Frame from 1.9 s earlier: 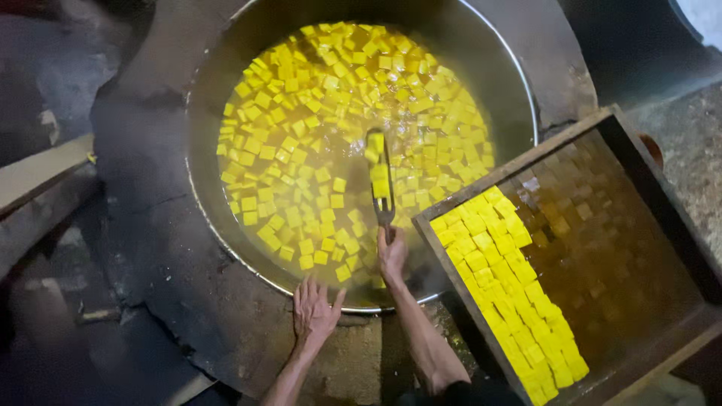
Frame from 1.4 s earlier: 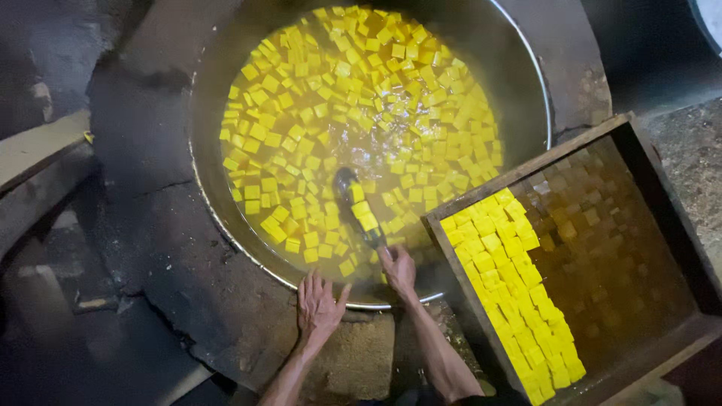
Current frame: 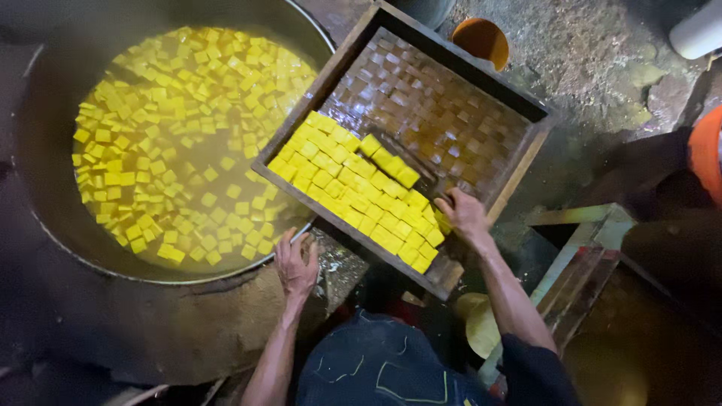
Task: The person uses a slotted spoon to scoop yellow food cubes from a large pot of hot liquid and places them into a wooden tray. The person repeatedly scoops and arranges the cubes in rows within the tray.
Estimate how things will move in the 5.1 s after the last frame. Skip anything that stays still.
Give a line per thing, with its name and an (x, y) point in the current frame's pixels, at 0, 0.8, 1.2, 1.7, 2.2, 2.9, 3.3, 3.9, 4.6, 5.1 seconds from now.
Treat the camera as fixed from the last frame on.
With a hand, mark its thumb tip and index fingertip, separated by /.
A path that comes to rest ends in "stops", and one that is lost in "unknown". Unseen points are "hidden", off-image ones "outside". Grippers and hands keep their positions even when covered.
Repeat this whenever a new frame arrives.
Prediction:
long slotted metal spoon: (416, 177) (426, 171) (231, 192) (206, 185) (223, 186) (190, 139) (302, 130) (476, 214) (529, 240) (534, 262)
second bunch of yellow cubes: hidden hidden hidden hidden (206, 167) (168, 115) (280, 103) (447, 192) (436, 204) (431, 205)
left hand: (313, 246)/(304, 235) (257, 275)/(245, 270) (237, 250)/(217, 243) (256, 261)/(245, 259) (261, 265)/(249, 262) (251, 269)/(230, 260) (240, 263)/(223, 262) (272, 237)/(263, 229) (417, 198)/(424, 179) (458, 220)/(463, 208)
right hand: (437, 202)/(448, 196) (443, 217)/(452, 208) (263, 205)/(271, 211) (211, 195)/(227, 194) (242, 204)/(256, 210) (216, 169)/(222, 168) (338, 175)/(339, 175) (499, 243)/(511, 241) (540, 287)/(548, 286) (541, 310)/(546, 310)

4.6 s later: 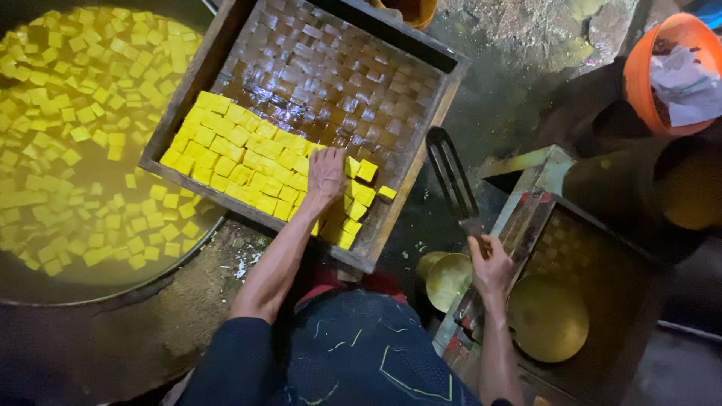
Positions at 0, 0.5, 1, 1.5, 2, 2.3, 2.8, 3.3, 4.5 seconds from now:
long slotted metal spoon: (458, 194) (469, 215) (466, 208) (367, 149) (148, 187) (168, 184) (116, 154) (149, 172) (140, 98)
third bunch of yellow cubes: hidden hidden hidden hidden hidden hidden (90, 133) (136, 166) (107, 72)
left hand: (341, 168)/(345, 146) (388, 184)/(392, 171) (370, 167)/(361, 148) (182, 214)/(157, 204) (144, 251)/(118, 249) (165, 256)/(144, 257) (167, 260)/(151, 261) stops
right hand: (472, 240)/(480, 237) (478, 262)/(484, 261) (476, 248)/(477, 247) (391, 194)/(395, 196) (182, 199)/(201, 199) (180, 197)/(200, 193) (125, 166)/(148, 175) (173, 187)/(191, 190) (197, 132)/(204, 135)

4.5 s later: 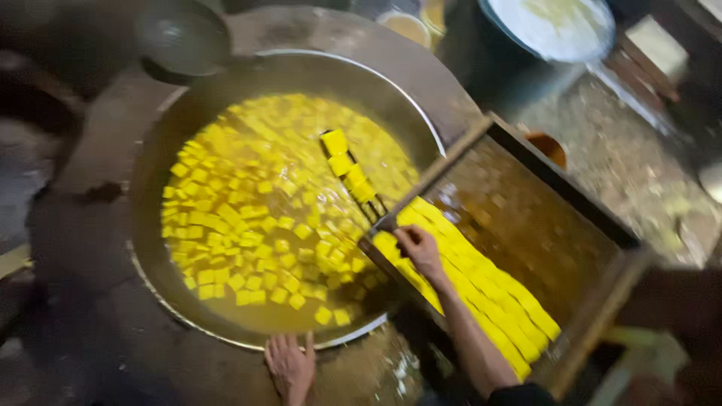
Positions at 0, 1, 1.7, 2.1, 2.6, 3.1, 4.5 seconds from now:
long slotted metal spoon: (363, 192) (470, 237) (326, 239) (307, 256) (278, 206) (316, 224) (509, 265)
third bunch of yellow cubes: (347, 166) (440, 220) (442, 208) stops
fourth bunch of yellow cubes: hidden hidden hidden hidden (255, 191) (306, 212) (491, 253)
left hand: (309, 330)/(289, 325) (404, 250)/(399, 238) (292, 315)/(273, 306) (295, 328)/(275, 317) (300, 334)/(284, 328) (300, 336)/(284, 333) (362, 316)/(355, 302)
right hand: (397, 233)/(395, 234) (490, 278)/(497, 272) (362, 271)/(364, 275) (320, 272)/(330, 279) (294, 219)/(302, 217) (328, 241)/(335, 250) (532, 301)/(543, 300)

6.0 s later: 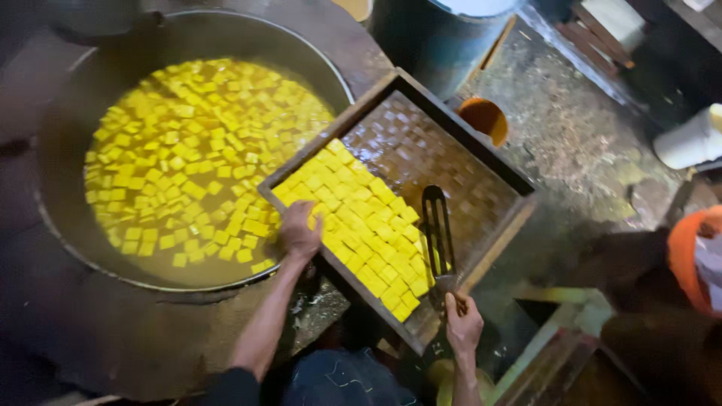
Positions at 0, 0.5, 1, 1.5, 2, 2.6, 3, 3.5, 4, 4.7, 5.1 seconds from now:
long slotted metal spoon: (440, 250) (260, 201) (248, 212) (242, 179) (241, 200) (220, 179) (412, 218) (468, 249) (500, 276) (404, 194) (248, 217)
fifth bunch of yellow cubes: hidden hidden hidden (216, 152) (220, 191) (192, 155) (399, 194) (435, 244) (436, 250) (434, 231) (434, 231)
left hand: (319, 216)/(312, 203) (221, 265)/(199, 257) (233, 277)/(218, 274) (234, 279)/(220, 274) (235, 279)/(222, 276) (228, 276)/(215, 273) (218, 281)/(209, 273) (287, 261)/(281, 250) (454, 269)/(459, 252) (237, 253)/(222, 246) (228, 264)/(208, 259)
right hand: (449, 295)/(452, 293) (290, 231)/(295, 235) (258, 223)/(273, 231) (257, 209)/(262, 215) (254, 209)/(269, 211) (259, 209)/(261, 215) (433, 257)/(439, 255) (482, 289)/(493, 289) (497, 321)/(495, 322) (416, 246)/(416, 251) (277, 232)/(287, 236)

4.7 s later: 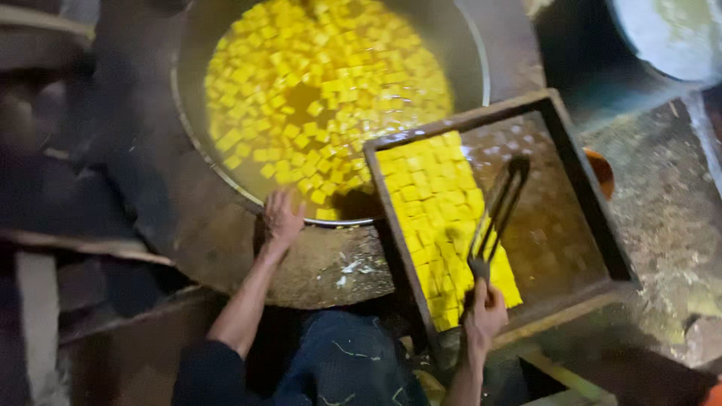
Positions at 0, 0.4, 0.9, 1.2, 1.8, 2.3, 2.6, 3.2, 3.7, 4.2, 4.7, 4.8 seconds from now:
long slotted metal spoon: (492, 228) (329, 171) (321, 147) (337, 148) (299, 121) (205, 49) (313, 144) (327, 120) (330, 141) (299, 148) (282, 132) (283, 137)
sixth bunch of yellow cubes: hidden hidden hidden hidden hidden hidden hidden hidden (327, 108) (294, 141) (266, 118) (269, 120)
left hand: (310, 203)/(300, 190) (296, 207)/(279, 193) (299, 225)/(286, 215) (301, 226)/(290, 219) (303, 225)/(291, 218) (300, 227)/(289, 218) (301, 224)/(289, 213) (300, 232)/(290, 224) stops
right hand: (479, 284)/(474, 287) (350, 199)/(355, 206) (321, 155)/(322, 168) (340, 174)/(347, 182) (311, 142)/(322, 145) (244, 98)/(255, 99) (323, 168)/(332, 179) (325, 135)/(336, 146) (336, 173)/(338, 180) (317, 170)/(329, 179) (297, 147)/(309, 152) (304, 159)/(312, 167)

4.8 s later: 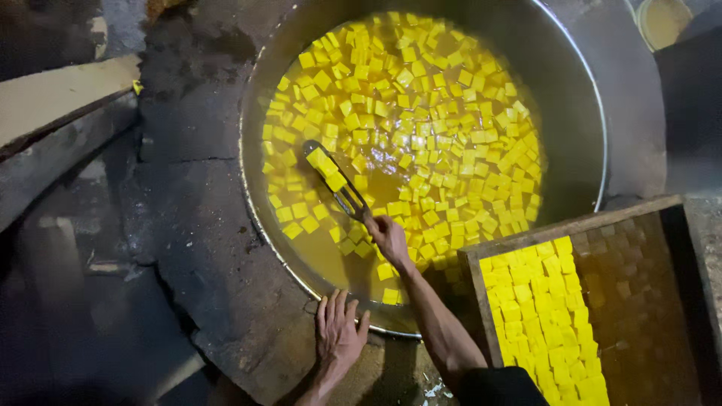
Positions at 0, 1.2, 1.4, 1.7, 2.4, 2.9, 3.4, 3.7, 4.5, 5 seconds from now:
long slotted metal spoon: (343, 191) (424, 174) (502, 251) (600, 402) (568, 276) (570, 280) (601, 262) (396, 225) (358, 186) (373, 217)
sixth bunch of yellow cubes: (327, 169) (424, 149) (509, 230) (624, 391) (574, 257) (564, 253) (573, 257) (579, 260) stops
seventh bunch of yellow cubes: hidden hidden hidden hidden hidden hidden hidden hidden (347, 154) (376, 202)
left hand: (366, 314)/(352, 300) (353, 301)/(339, 290) (343, 294)/(330, 281) (329, 290)/(322, 285) (465, 353)/(462, 339) (368, 329)/(363, 320) (352, 305)/(346, 295) (362, 294)/(347, 279) (367, 316)/(353, 301) (364, 317)/(351, 303)
right hand: (367, 222)/(372, 226) (433, 234)/(436, 229) (507, 315)/(511, 311) outside (562, 323)/(577, 317) (562, 333)/(576, 320) (556, 324)/(565, 310) (424, 267)/(425, 273) (375, 226)/(375, 234) (374, 235)/(369, 246)

